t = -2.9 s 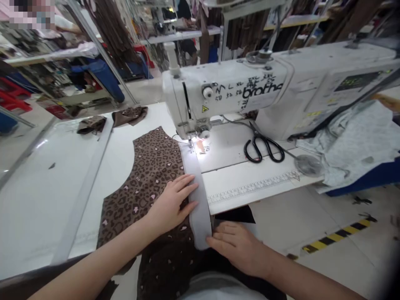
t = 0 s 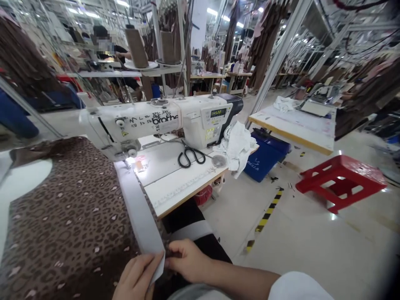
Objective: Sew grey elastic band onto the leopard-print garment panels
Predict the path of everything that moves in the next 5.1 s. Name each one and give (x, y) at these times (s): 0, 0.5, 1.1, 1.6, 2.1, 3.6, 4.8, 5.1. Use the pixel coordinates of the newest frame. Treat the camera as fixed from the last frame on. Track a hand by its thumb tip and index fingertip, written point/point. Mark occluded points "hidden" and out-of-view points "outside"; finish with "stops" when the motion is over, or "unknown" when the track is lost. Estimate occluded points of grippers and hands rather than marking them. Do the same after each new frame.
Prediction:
leopard-print garment: (72, 217) (78, 235) (79, 230) (79, 230) (78, 228) (66, 189) (76, 177) (63, 182)
grey elastic band: (140, 212) (140, 218) (141, 217) (141, 217) (141, 216) (126, 189) (116, 169) (115, 176)
left hand: (148, 271)/(165, 255) (158, 279)/(167, 268) (163, 285)/(170, 276) (164, 288)/(171, 278) (166, 282)/(170, 280) (119, 182)/(122, 170) (127, 194)/(130, 184) (122, 196)/(133, 191)
right hand: (159, 268)/(162, 265) (163, 273)/(170, 276) (170, 274)/(175, 287) (171, 274)/(177, 289) (180, 266)/(178, 277) (141, 204)/(139, 211) unknown

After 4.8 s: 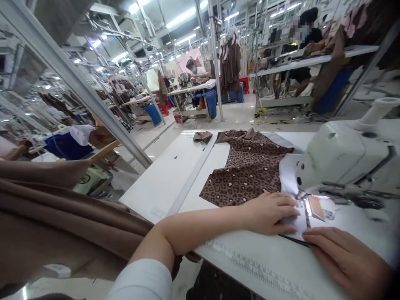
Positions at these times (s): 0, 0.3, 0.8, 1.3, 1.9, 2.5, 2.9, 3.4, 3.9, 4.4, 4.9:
leopard-print garment: (250, 171) (246, 173) (255, 173) (249, 172) (247, 164) (247, 162) (247, 160) (243, 169) (241, 235) (226, 219) (231, 222)
grey elastic band: (291, 187) (290, 198) (299, 204) (296, 200) (286, 178) (284, 176) (284, 174) (285, 180) (229, 183) stops
left hand: (296, 232)/(298, 217) (296, 236)/(306, 237) unknown

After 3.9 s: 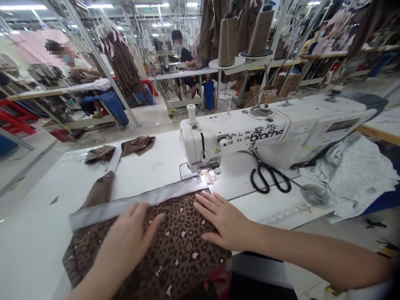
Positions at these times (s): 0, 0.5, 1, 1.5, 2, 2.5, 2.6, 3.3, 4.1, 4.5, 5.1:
leopard-print garment: (162, 246) (145, 242) (151, 240) (159, 237) (157, 238) (157, 237) (155, 240) (109, 298) (112, 298) (115, 288) (110, 298)
grey elastic band: (138, 203) (140, 201) (140, 199) (139, 193) (137, 194) (131, 198) (129, 199) (150, 257) (156, 258) (153, 253) (158, 263)
black scissors: (267, 174) (267, 174) (267, 174) (267, 174) (267, 174) (267, 174) (268, 174) outside outside (250, 298) outside
left hand: (162, 218)/(151, 214) (193, 210)/(189, 192) (203, 206)/(204, 188) (200, 196)/(202, 181) (200, 195)/(201, 180) (191, 169)/(190, 163) (193, 170)/(190, 164) (218, 267)/(219, 266) (212, 256)/(209, 252) (206, 253)/(204, 250) (217, 268)/(215, 266)
right hand: (203, 238)/(195, 205) (218, 210)/(210, 196) (213, 203)/(205, 190) (213, 199)/(206, 185) (235, 183)/(231, 177) (271, 182)/(275, 178) (273, 181)/(276, 178) outside/(256, 292) outside outside outside

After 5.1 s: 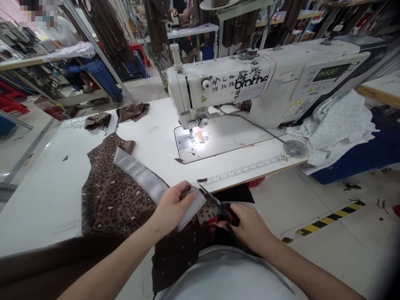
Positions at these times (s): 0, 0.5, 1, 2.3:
leopard-print garment: (119, 198) (121, 198) (141, 203) (132, 177)
grey elastic band: (153, 185) (138, 174) (139, 169) (169, 173)
black scissors: (225, 212) (243, 134) stops
left hand: (199, 189)/(199, 191) (178, 179)/(175, 180) (184, 157)/(182, 157) (217, 196)/(219, 197)
right hand: (220, 219)/(234, 220) (217, 154)/(215, 143) (198, 213)/(192, 206) (215, 203)/(214, 189)

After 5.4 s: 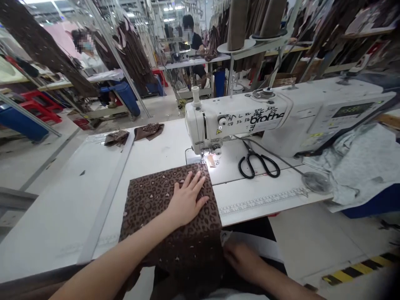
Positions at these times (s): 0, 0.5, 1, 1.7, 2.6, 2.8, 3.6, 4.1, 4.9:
leopard-print garment: (166, 212) (179, 210) (179, 210) (167, 223) (169, 215) (169, 216) (169, 206) (166, 201) (171, 197)
grey elastic band: (253, 245) (255, 257) (207, 224) (210, 220) (209, 211) (210, 212) (210, 206) (210, 207) (212, 210)
left hand: (209, 197)/(207, 178) (236, 267)/(243, 276) (206, 199)/(206, 197) (200, 171)/(200, 173) (200, 168)/(199, 169) (202, 172)/(204, 173) (204, 174)/(205, 164) (206, 189)/(207, 177) (203, 198)/(200, 182)
right hand: (230, 252)/(224, 256) (245, 246)/(248, 251) (218, 267)/(215, 248) (218, 257)/(222, 264) (217, 249)/(223, 260) (218, 249)/(222, 260) (217, 240)/(224, 251) (220, 242)/(226, 254) (227, 258)/(230, 261)

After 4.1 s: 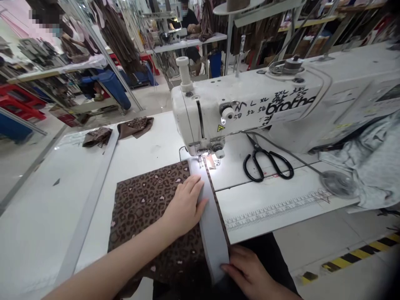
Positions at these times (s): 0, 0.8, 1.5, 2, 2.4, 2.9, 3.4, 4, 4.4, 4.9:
leopard-print garment: (156, 217) (162, 214) (162, 209) (157, 216) (158, 217) (157, 218) (153, 209) (161, 201) (156, 194) (163, 201)
grey elastic band: (211, 221) (214, 226) (213, 219) (212, 230) (210, 231) (208, 230) (211, 225) (206, 209) (208, 205) (210, 213)
left hand: (206, 200)/(206, 184) (201, 212)/(198, 191) (205, 215)/(201, 189) (209, 234)/(211, 207) (208, 233)/(210, 207) (208, 233)/(211, 207) (205, 226)/(209, 201) (196, 176)/(197, 160) (212, 271)/(226, 229) (219, 286)/(231, 279)
right hand: (225, 264)/(232, 278) (235, 289)/(239, 293) (236, 292)/(239, 299) outside outside outside (237, 290)/(226, 292) (215, 200)/(212, 208) (253, 267)/(238, 262) (232, 284)/(233, 288)

